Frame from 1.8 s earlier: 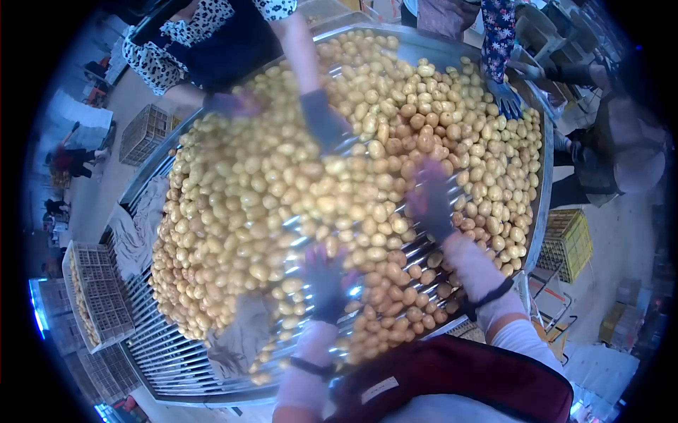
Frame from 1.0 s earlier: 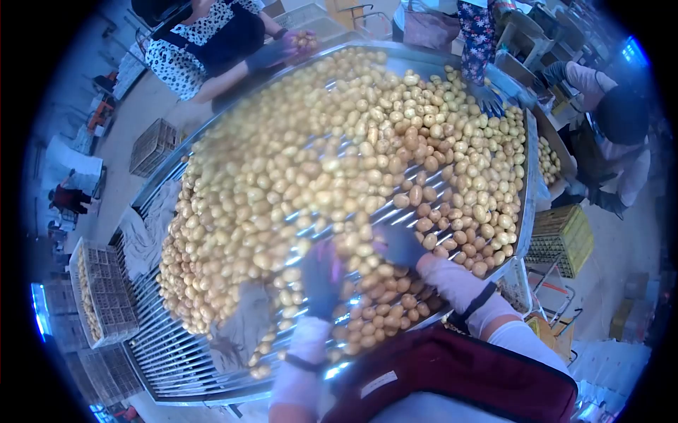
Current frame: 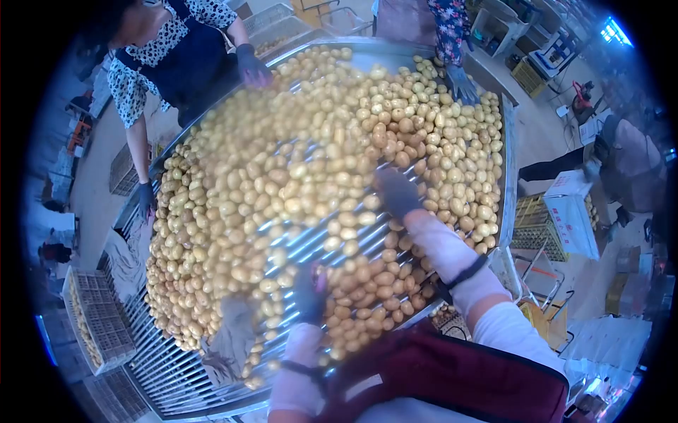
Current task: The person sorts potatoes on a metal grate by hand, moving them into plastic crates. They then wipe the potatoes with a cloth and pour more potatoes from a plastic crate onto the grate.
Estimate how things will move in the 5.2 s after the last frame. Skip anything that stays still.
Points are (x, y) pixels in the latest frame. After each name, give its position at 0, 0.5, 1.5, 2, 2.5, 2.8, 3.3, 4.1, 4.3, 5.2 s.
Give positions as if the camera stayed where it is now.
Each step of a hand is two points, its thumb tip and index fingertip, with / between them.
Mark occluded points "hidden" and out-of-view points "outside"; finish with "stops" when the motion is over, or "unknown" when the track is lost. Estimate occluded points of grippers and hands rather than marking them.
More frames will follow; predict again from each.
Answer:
grey-brown cloth: (228, 341) (228, 341) (228, 341) (228, 341) (228, 341) (228, 341) (228, 341) (225, 350) (239, 327) (246, 375)
handful of potatoes: hidden hidden hidden (424, 320) (549, 287) hidden hidden hidden hidden hidden
pile of yellow potatoes: (323, 201) (312, 219) (308, 246) (381, 241) (396, 231) (364, 247) (335, 270) (262, 313) stops
left hand: (324, 273)/(317, 262) (326, 286)/(320, 274) (309, 311)/(301, 297) (417, 329)/(417, 303) (316, 321)/(296, 299) (334, 334)/(319, 313) (337, 328)/(322, 307) (247, 344)/(227, 336) (219, 364)/(206, 363) (183, 420)/(167, 402)
right hand: (381, 185)/(381, 176) (385, 246)/(379, 236) (390, 276)/(388, 264) (426, 314)/(416, 293) (540, 287)/(543, 282) (433, 279)/(436, 261) (416, 188)/(413, 168) (399, 258)/(407, 234) (360, 292)/(354, 271) (303, 354)/(295, 338)

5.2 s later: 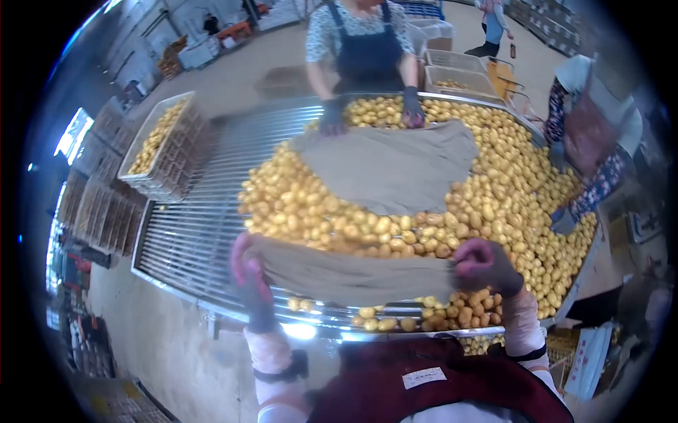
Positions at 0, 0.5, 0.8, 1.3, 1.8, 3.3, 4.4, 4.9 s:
grey-brown cloth: (355, 276) (417, 294) (428, 286) (505, 219) (475, 214) (477, 231) (373, 245) (302, 219)
pile of yellow potatoes: (434, 222) (434, 222) (434, 222) (434, 222) (454, 172) (438, 187) (335, 153) (371, 148)
left hand: (253, 260)/(242, 235) (404, 299)/(413, 283) (385, 281)/(392, 255) (433, 196)/(439, 170) (446, 184)/(445, 167) (438, 237)/(440, 225) (266, 235)/(268, 236) (251, 197)/(240, 192)
right hand: (464, 267)/(463, 255) (427, 294)/(424, 286) (511, 267)/(509, 260) (551, 194)/(569, 180) (511, 183)/(519, 180) (464, 216)/(466, 206) (433, 185)/(444, 171) (278, 170)/(281, 159)

